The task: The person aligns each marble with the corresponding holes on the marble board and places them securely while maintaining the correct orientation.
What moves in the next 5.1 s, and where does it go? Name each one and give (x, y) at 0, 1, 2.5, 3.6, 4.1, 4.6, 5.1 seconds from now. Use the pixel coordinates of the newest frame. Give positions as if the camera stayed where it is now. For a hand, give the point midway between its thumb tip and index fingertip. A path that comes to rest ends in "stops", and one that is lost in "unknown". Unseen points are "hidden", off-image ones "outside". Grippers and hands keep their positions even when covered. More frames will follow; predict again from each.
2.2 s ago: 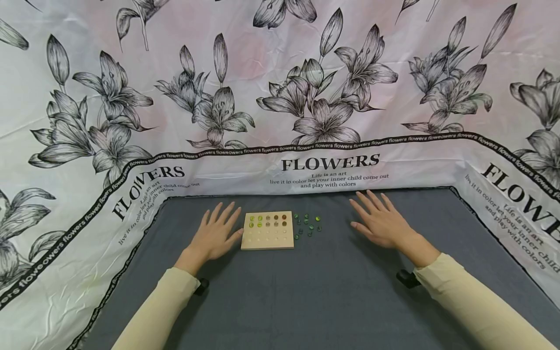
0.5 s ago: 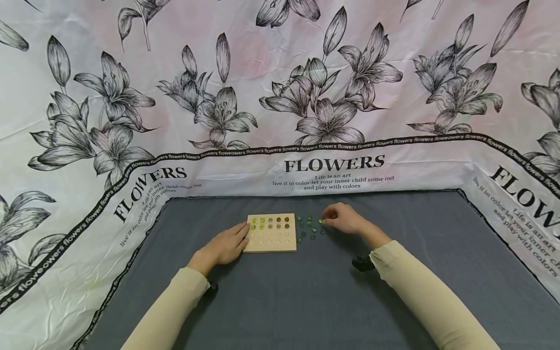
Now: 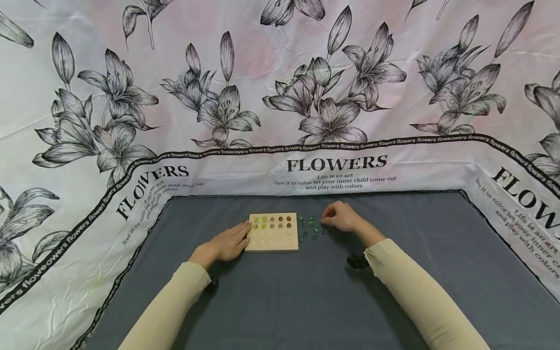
yellow-green glass marble: (323, 221) (299, 224) hidden hidden (254, 232) stops
right hand: (325, 219) (302, 224) (271, 230) (260, 231) (263, 232) (284, 233) (316, 228)

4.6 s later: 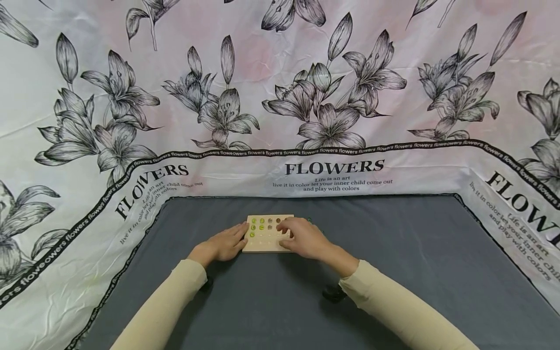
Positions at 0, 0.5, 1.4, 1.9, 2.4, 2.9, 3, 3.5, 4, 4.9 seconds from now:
dark green glass marble: (321, 233) (321, 233) (321, 233) (321, 233) (321, 233) (321, 232) (321, 232) (317, 232) (307, 234) (289, 230)
right hand: (282, 236) (315, 232) (325, 232) (324, 231) (324, 231) (324, 232) (324, 232) (320, 232) (310, 234) (292, 230)

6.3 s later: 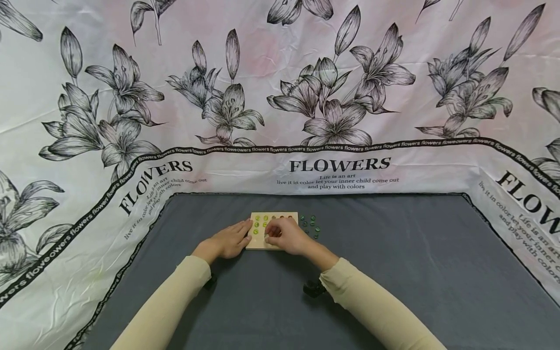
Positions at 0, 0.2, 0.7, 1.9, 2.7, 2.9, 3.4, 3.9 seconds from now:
dark green glass marble: (266, 236) (262, 237) (256, 238) stops
right hand: (270, 237) (265, 237) (259, 238) (271, 244) (288, 245) (295, 244) (313, 241) (325, 234)

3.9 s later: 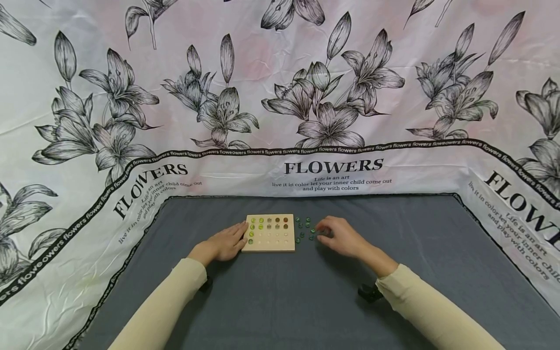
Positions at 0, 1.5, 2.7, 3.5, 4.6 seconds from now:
right hand: (320, 234) (316, 228) (317, 231) (321, 232) (305, 233)

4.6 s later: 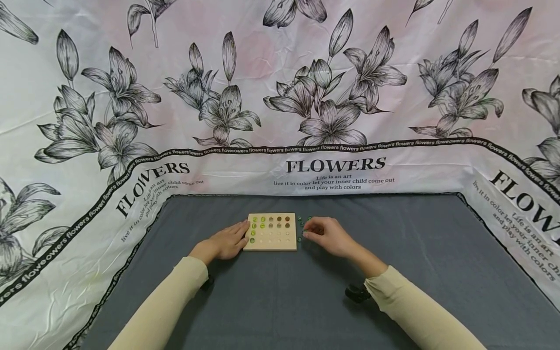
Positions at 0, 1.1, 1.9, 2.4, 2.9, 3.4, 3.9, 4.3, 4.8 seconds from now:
green glass marble: (304, 232) (285, 230) (265, 231) stops
right hand: (307, 232) (287, 230) (269, 231) (266, 231) (267, 232) (275, 235) (282, 237) (290, 238) (305, 237)

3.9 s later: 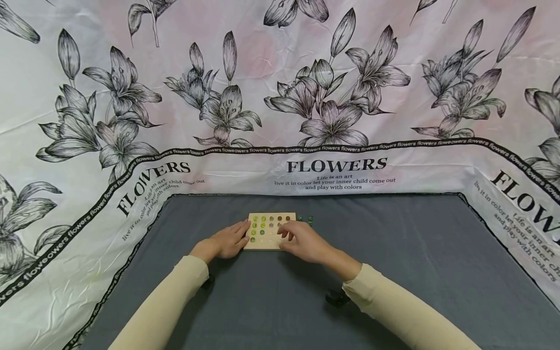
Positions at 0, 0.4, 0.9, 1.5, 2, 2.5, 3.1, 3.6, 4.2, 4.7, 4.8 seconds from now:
dark green glass marble: (313, 237) (313, 237) (313, 237) (313, 237) (313, 237) (313, 238) (309, 238) (295, 237) (277, 235) (251, 247) (245, 255)
right hand: (283, 239) (291, 240) (305, 239) (315, 235) (316, 236) (316, 238) (313, 238) (298, 238) (280, 234) (263, 243) (255, 248)

